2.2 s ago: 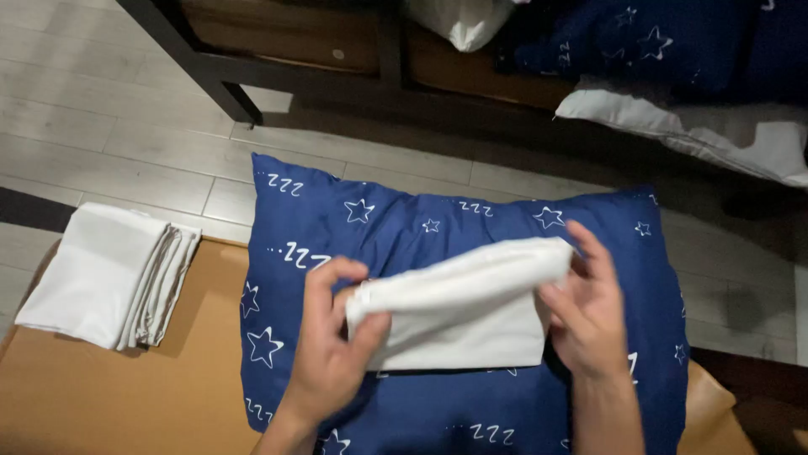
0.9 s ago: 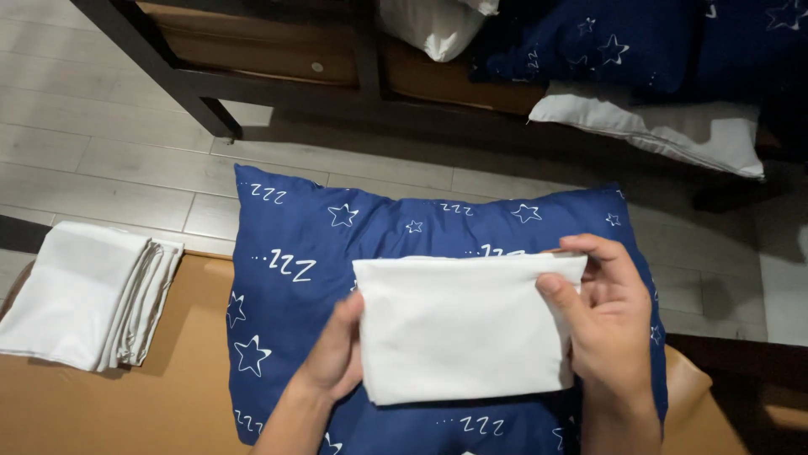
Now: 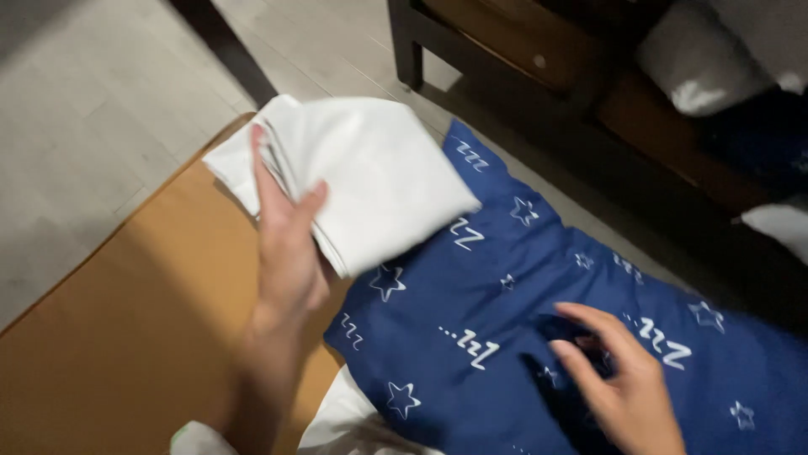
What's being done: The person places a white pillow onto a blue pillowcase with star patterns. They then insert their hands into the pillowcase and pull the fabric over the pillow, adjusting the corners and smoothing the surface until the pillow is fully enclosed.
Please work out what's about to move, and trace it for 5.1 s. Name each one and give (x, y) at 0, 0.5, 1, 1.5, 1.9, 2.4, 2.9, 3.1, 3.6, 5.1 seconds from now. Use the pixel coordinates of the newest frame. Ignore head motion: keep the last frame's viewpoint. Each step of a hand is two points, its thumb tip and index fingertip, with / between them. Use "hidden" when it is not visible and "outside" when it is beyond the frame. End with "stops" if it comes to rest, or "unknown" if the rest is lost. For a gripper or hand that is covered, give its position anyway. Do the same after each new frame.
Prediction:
folded white pillowcase: (369, 181) (268, 131) (270, 126) (275, 144) (267, 144) (275, 150) (283, 154) stops
left hand: (327, 196)/(259, 126) (237, 154)/(213, 144) (240, 134)/(197, 101) (244, 166)/(201, 142) (224, 169)/(186, 160) (258, 168)/(228, 147) (297, 167)/(261, 149) (313, 145)/(286, 116) (322, 140)/(286, 117) (660, 164)/(656, 130)
right hand: (556, 351)/(560, 311) (405, 262)/(405, 236) (404, 263)/(405, 240) (406, 261)/(409, 239) (404, 260)/(406, 236) (405, 262)/(406, 238) (405, 261)/(406, 237) (407, 263)/(407, 239) (410, 262)/(411, 239) (649, 201)/(644, 194)

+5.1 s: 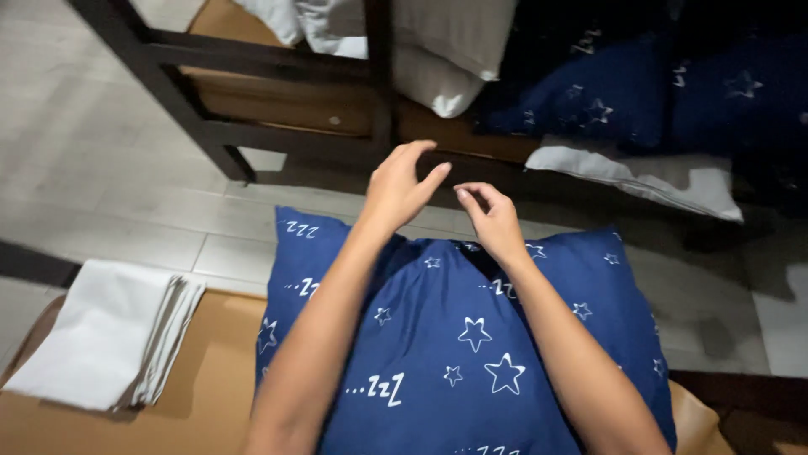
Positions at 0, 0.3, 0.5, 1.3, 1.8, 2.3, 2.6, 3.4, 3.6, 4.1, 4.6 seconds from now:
white zippered pillowcase: (452, 28) (452, 28) (452, 28) outside (537, 66) (559, 69) (535, 126) (556, 157) (554, 160) (563, 162) (576, 160)
left hand: (448, 171)/(435, 146) (459, 208)/(449, 184) (459, 204)/(451, 178) (442, 187)/(432, 170) (450, 172)/(429, 157) (411, 185)/(408, 175) (422, 190)/(415, 179) (465, 246)/(459, 214) (464, 250)/(457, 214) stops
right hand: (461, 197)/(456, 193) (486, 197)/(478, 193) (476, 165)/(468, 166) outside (633, 137)/(624, 125) (606, 160)/(631, 123) (545, 222)/(550, 232) (457, 252)/(473, 263) (460, 251)/(472, 261) (462, 251)/(469, 256) (455, 258)/(457, 271)

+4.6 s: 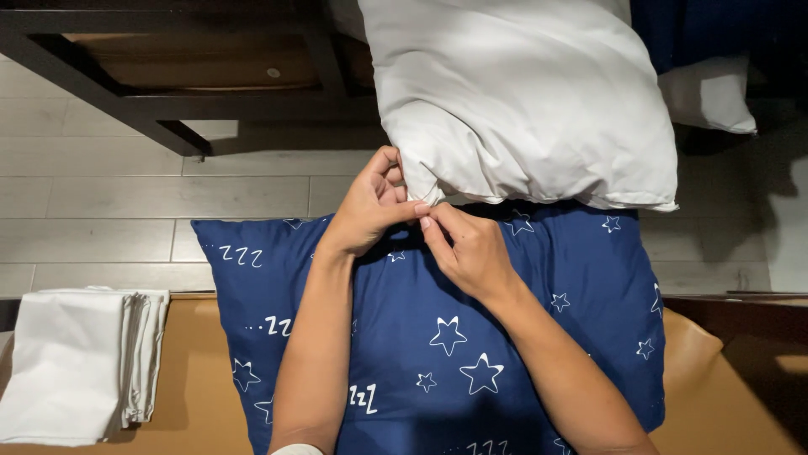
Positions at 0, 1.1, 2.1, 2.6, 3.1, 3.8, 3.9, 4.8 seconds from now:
white zippered pillowcase: (520, 99) (505, 87) (510, 72) (496, 66) (490, 61) (504, 61) (503, 69) (508, 71)
blue star-patterned pillow: hidden hidden hidden hidden hidden (522, 172) (506, 190) (525, 204)
left hand: (430, 205)/(413, 163) (449, 213)/(425, 174) (423, 185)/(424, 192) (377, 161)/(376, 170) (364, 153)/(358, 160) (378, 152)/(364, 153) (394, 167)/(378, 166) (397, 169)/(396, 176)
right hand: (422, 218)/(427, 231) (459, 199)/(451, 213) (493, 188)/(487, 194) (581, 184)/(562, 190) (625, 192)/(601, 199) (715, 164)/(688, 177) (720, 162)/(701, 172) (425, 222)/(417, 211)

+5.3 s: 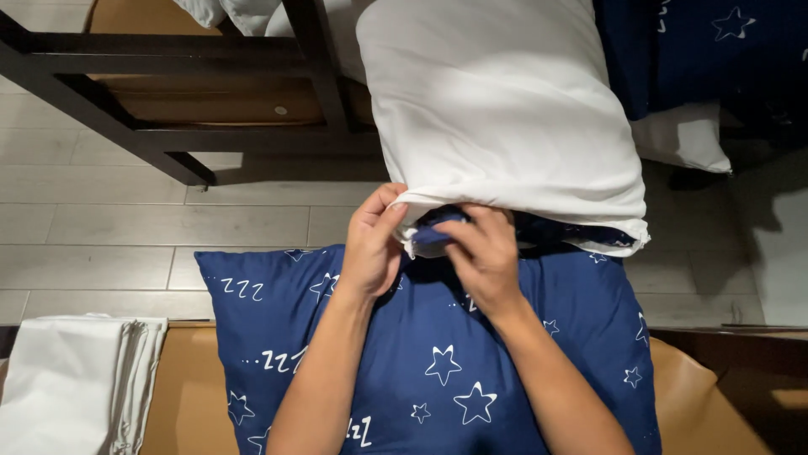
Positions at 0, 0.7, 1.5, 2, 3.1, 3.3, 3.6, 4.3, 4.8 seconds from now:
white zippered pillowcase: (495, 107) (493, 116) (481, 106) (461, 95) (466, 91) (475, 88) (461, 76) (477, 98) (433, 97)
blue star-patterned pillow: (511, 229) (476, 253) (498, 249) (453, 247) (521, 248) (514, 243) (528, 219) (573, 230) (462, 289)
left hand: (404, 203)/(400, 218) (358, 167)/(364, 170) (494, 267)/(473, 227) (488, 237)/(478, 219) (383, 220)/(386, 208) (389, 215)/(391, 194) (400, 199)/(399, 183) (422, 210)/(439, 190) (320, 171)/(322, 162)
right hand: (445, 239)/(437, 228) (417, 294)/(408, 285) (609, 244)/(611, 230) (569, 218)/(560, 225) (419, 302)/(419, 260) (393, 303)/(360, 254) (427, 218)/(407, 205) (643, 219)/(606, 205) (388, 359)/(369, 344)

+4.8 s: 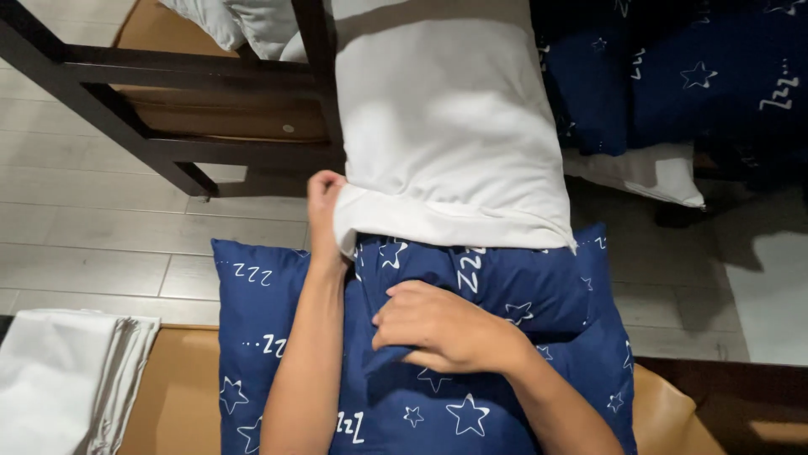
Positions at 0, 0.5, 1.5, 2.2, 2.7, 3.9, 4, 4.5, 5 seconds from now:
white zippered pillowcase: (448, 129) (453, 135) (447, 117) (438, 120) (455, 150) (458, 122) (455, 117) (451, 124) (440, 145)
blue star-patterned pillow: (473, 297) (493, 292) (426, 274) (415, 272) (450, 326) (490, 273) (501, 267) (512, 304) (483, 320)
left hand: (340, 188)/(343, 180) (474, 326)/(465, 278) (461, 262)/(482, 234) (403, 261)/(429, 244) (522, 350)/(532, 337) (382, 206)/(389, 205) (390, 211)/(396, 208) (369, 183)/(364, 193) (392, 220)/(382, 189)
right hand: (401, 362)/(384, 346) (573, 230)/(577, 229) (525, 235)/(527, 220) (526, 197)/(523, 188) (553, 203)/(550, 197) (415, 297)/(384, 253) (424, 279)/(417, 232) (499, 360)/(472, 300) (393, 411)/(377, 368)

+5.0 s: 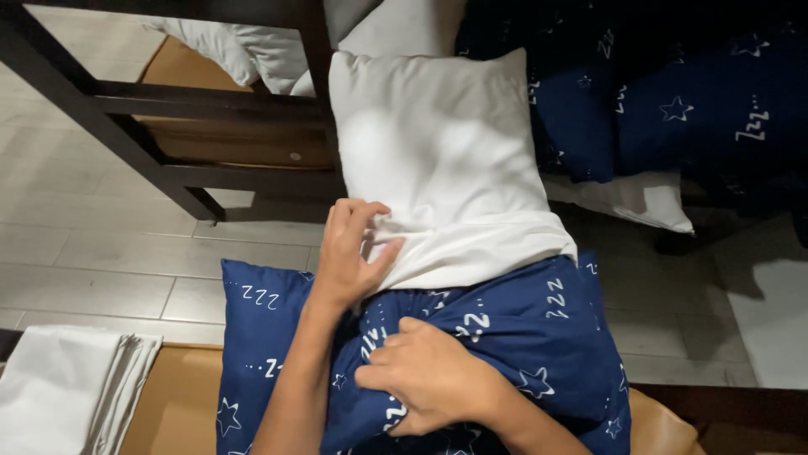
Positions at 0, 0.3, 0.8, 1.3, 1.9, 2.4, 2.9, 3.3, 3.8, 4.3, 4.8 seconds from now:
white zippered pillowcase: (444, 171) (452, 172) (442, 175) (398, 217) (379, 234) (397, 231) (366, 198) (394, 191) (422, 201) (413, 190) (403, 203)
blue star-patterned pillow: (486, 341) (491, 345) (532, 323) (626, 315) (571, 193) (613, 210) outside (589, 247) (550, 272) (548, 281) (567, 289)
left hand: (398, 241)/(388, 211) (431, 258)/(422, 240) (378, 224)/(370, 218) (359, 306)/(388, 280) (385, 257)/(402, 226) (410, 266)/(413, 243) (342, 299)/(355, 112) (425, 195)/(446, 181) (413, 289)/(400, 274) (392, 251)/(373, 232) (369, 188)/(372, 188)
right hand: (397, 431)/(381, 387) (400, 426)/(385, 387) (567, 317)/(544, 322) (752, 374)/(779, 325) (489, 264)/(494, 203) (531, 258)/(535, 249) (657, 265)/(729, 237) (548, 167)/(569, 145) (561, 176)/(565, 163) (540, 204)/(567, 179) (526, 248)/(546, 235)

